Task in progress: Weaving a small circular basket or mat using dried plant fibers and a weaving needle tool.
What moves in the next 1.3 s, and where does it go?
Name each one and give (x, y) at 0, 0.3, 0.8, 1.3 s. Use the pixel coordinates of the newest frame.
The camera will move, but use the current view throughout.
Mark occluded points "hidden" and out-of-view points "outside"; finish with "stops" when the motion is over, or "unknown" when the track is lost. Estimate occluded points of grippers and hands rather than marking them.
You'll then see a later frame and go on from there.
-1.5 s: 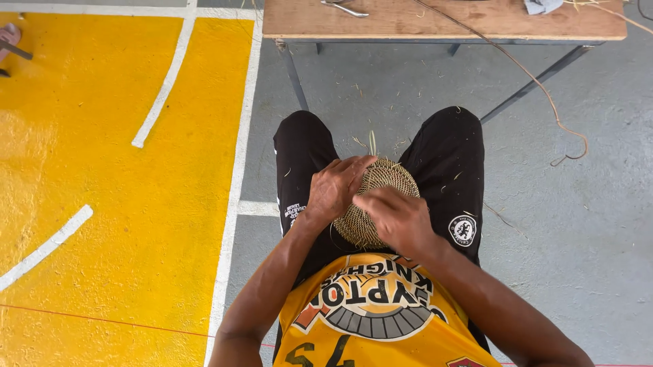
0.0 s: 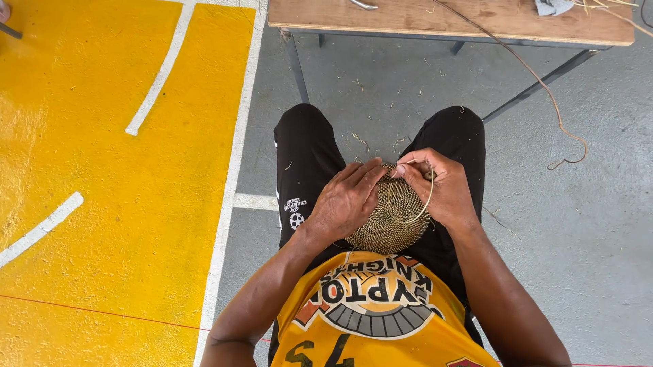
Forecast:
thin pale weaving fiber strand: (431, 192) (434, 192) (416, 195) (424, 193)

